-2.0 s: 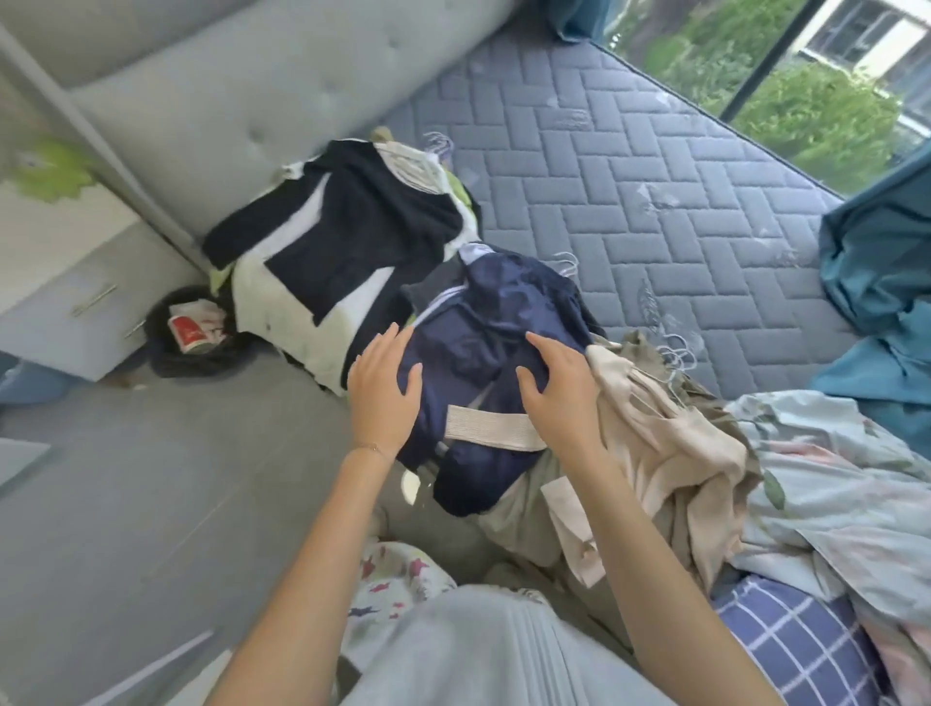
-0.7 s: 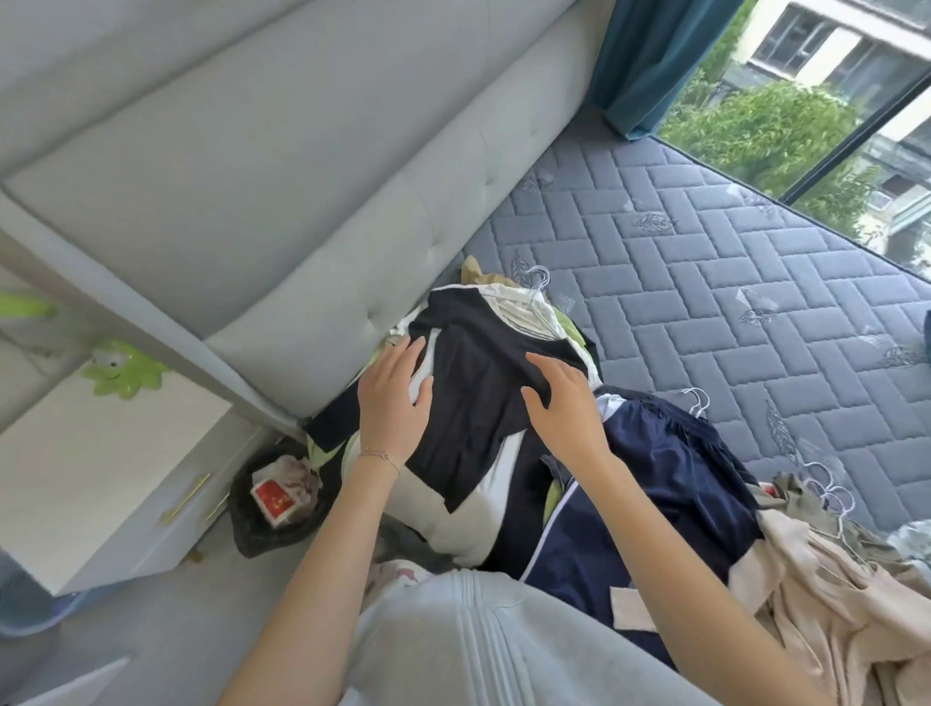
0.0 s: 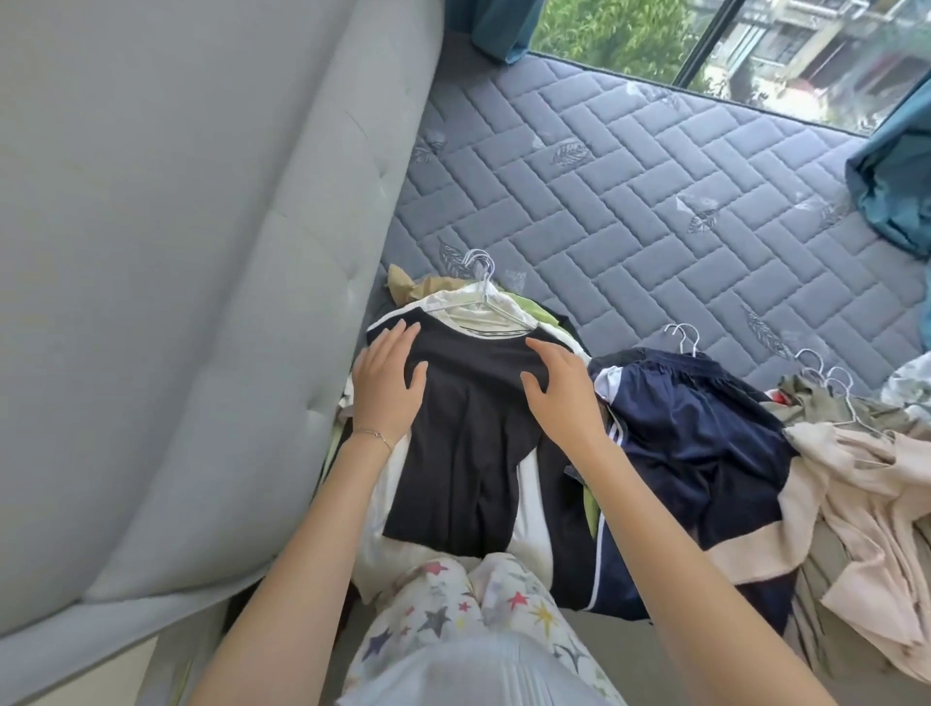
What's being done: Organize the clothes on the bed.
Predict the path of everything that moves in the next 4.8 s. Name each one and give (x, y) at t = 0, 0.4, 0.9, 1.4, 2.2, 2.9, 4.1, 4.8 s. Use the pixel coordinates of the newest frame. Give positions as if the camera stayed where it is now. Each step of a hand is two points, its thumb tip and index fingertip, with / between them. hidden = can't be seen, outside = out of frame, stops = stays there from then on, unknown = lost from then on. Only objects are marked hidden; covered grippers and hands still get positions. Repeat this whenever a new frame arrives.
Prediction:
black long-sleeved top on hanger: (465, 429) (465, 429) (467, 426) (464, 432) (536, 593) outside outside (894, 539)
left hand: (421, 360)/(417, 324) (433, 331)/(428, 308) (422, 326)/(417, 319) (413, 335)/(409, 336) (482, 450)/(469, 441) outside/(928, 657) outside (850, 424)/(847, 416)
right hand: (528, 372)/(530, 337) (518, 344)/(524, 321) (520, 333)/(525, 329) (529, 342)/(531, 345) (721, 559)/(708, 555) outside outside outside/(926, 440)

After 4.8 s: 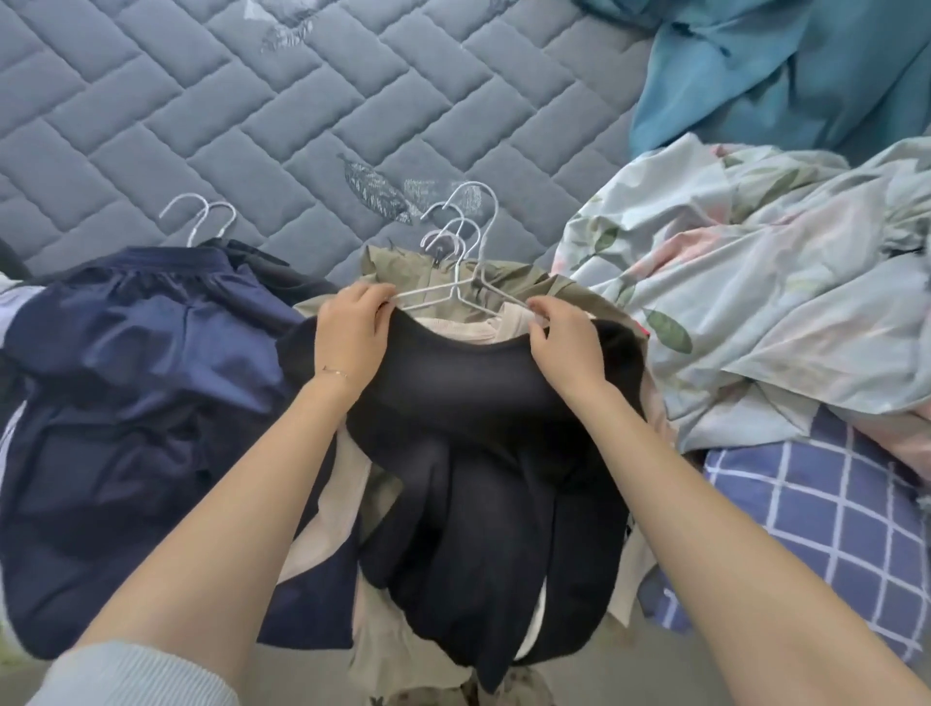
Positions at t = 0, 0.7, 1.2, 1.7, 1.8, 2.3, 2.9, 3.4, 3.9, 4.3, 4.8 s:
black long-sleeved top on hanger: (480, 473) (453, 512) stops
left hand: (383, 307)/(389, 293) outside unknown
right hand: (535, 323)/(528, 308) (154, 638)/(139, 468) unknown

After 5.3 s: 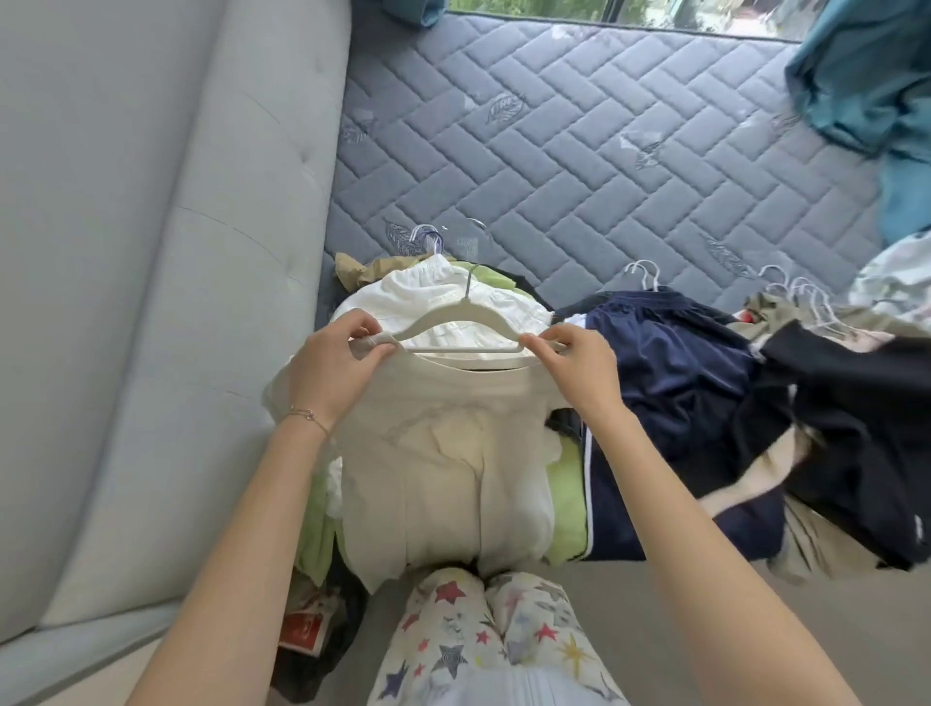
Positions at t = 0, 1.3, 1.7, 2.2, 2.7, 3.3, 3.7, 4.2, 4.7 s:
white T-shirt on hanger: (451, 451) outside outside outside outside (876, 445) (862, 434) stops
left hand: (393, 341)/(378, 337) outside outside outside (924, 316)/(908, 310) (846, 337)/(837, 319) outside (900, 697)/(845, 655) outside
right hand: (520, 333)/(533, 347) outside outside outside outside (917, 343)/(909, 326) outside outside outside/(706, 636)

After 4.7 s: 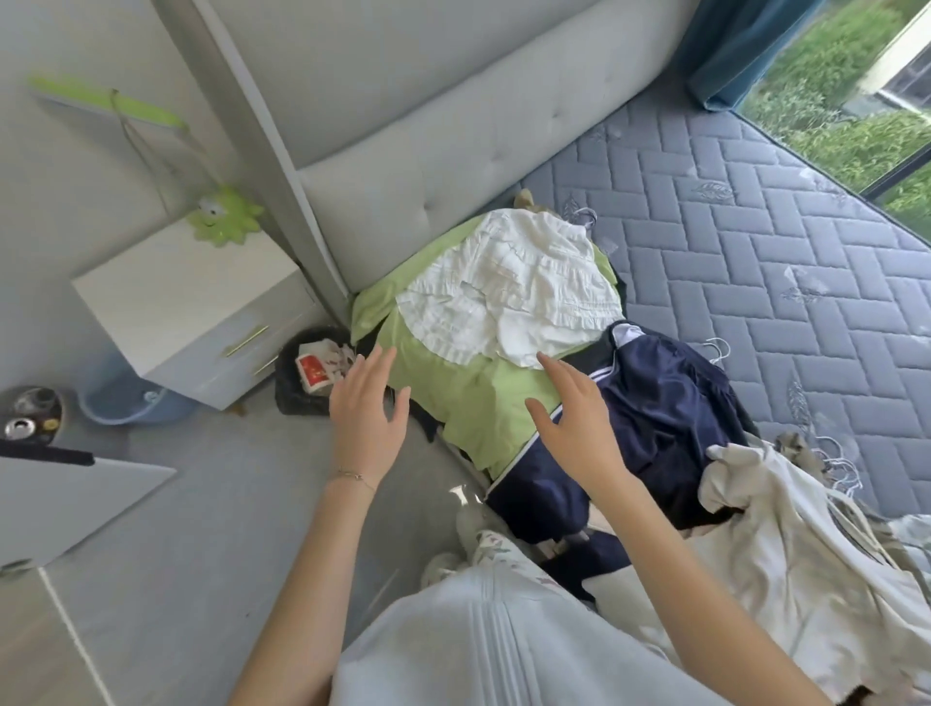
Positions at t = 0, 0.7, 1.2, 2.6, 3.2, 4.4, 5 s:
white ruffled skirt on hanger: (506, 288) (506, 288) (506, 288) (512, 294) (504, 241) (570, 374) (668, 429)
left hand: (405, 381)/(393, 345) (459, 210)/(461, 182) (510, 187)/(518, 170) (528, 216)/(516, 220) (504, 156)/(480, 165) (586, 284)/(564, 274) (689, 352)/(668, 343)
right hand: (530, 394)/(541, 349) (540, 242)/(555, 214) (570, 221)/(589, 205) (570, 239)/(576, 257) (558, 185)/(567, 214) (657, 334)/(658, 371) (776, 392)/(782, 419)

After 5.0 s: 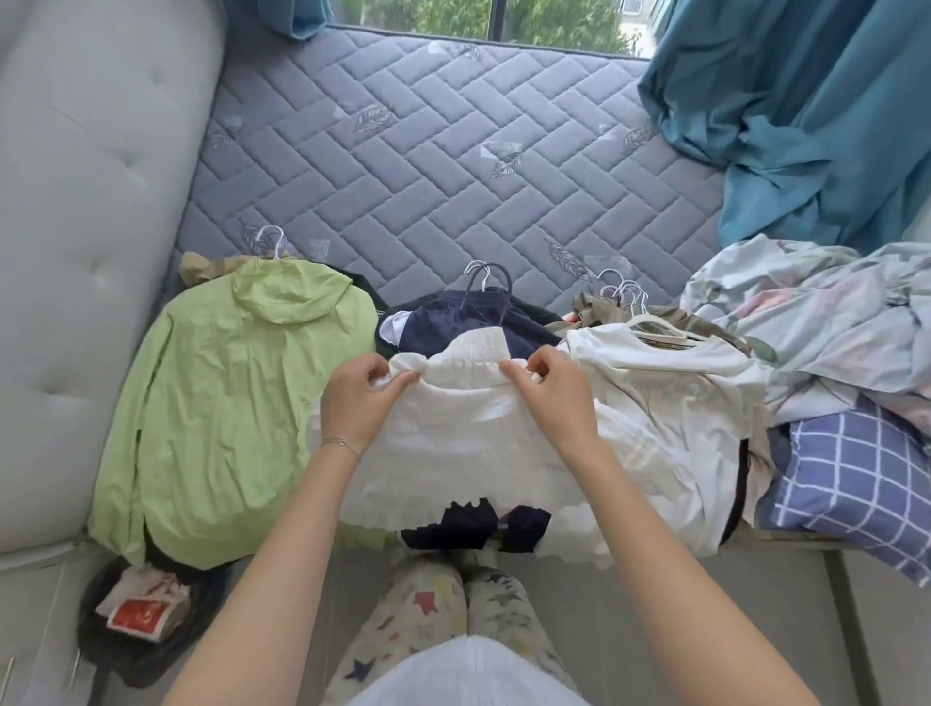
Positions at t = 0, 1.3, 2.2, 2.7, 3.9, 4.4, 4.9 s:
white ruffled skirt on hanger: (465, 437) (472, 378) stops
light green hooded jacket on hanger: (233, 408) (233, 408) (233, 408) (233, 408) (233, 408) (226, 370) (65, 414)
left hand: (415, 370)/(389, 379) (418, 305)/(409, 278) (93, 359)/(57, 317) (4, 326)/outside (230, 288)/(225, 277) (218, 294)/(218, 293) (71, 328)/(58, 339)
right hand: (507, 356)/(530, 373) (490, 300)/(503, 273) (236, 358)/(262, 301) (124, 340)/(153, 286) (287, 288)/(304, 268) (272, 285)/(294, 290) (160, 314)/(200, 334)

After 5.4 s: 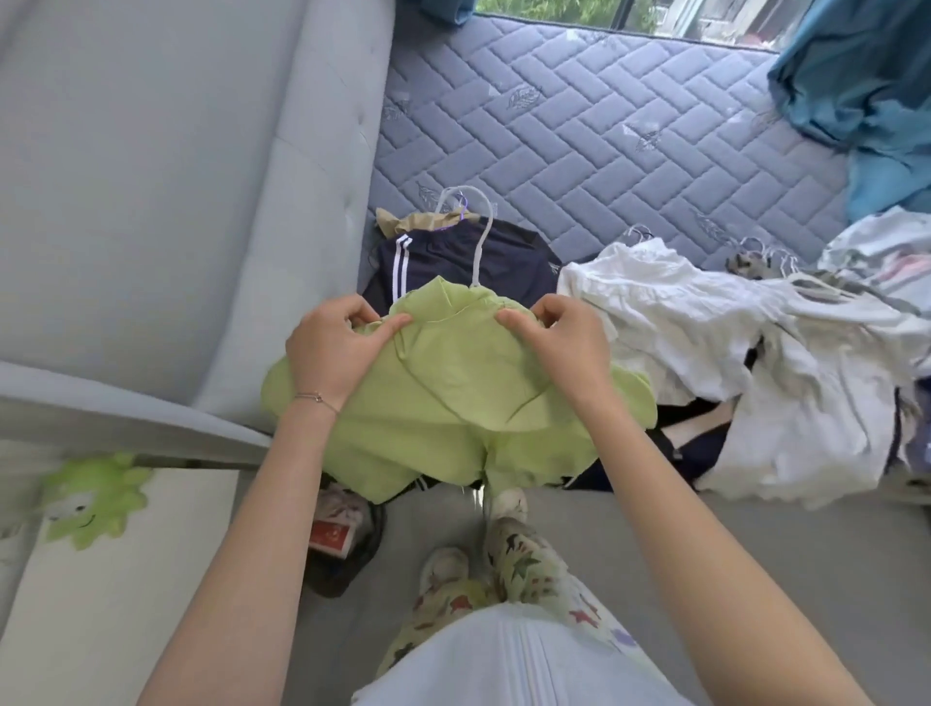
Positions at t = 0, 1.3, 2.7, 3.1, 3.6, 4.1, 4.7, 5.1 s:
light green hooded jacket on hanger: (458, 400) (904, 492) (916, 355) (825, 377) (827, 388) stops
left hand: (412, 318)/(380, 334) outside (904, 253)/(897, 257) (794, 279)/(785, 280) (888, 277)/(871, 255) outside (748, 579)/(681, 555) (571, 444)/(513, 416)
right hand: (503, 314)/(540, 341) outside outside (851, 280)/(848, 283) outside outside (844, 502)/(811, 442) (663, 393)/(643, 339)

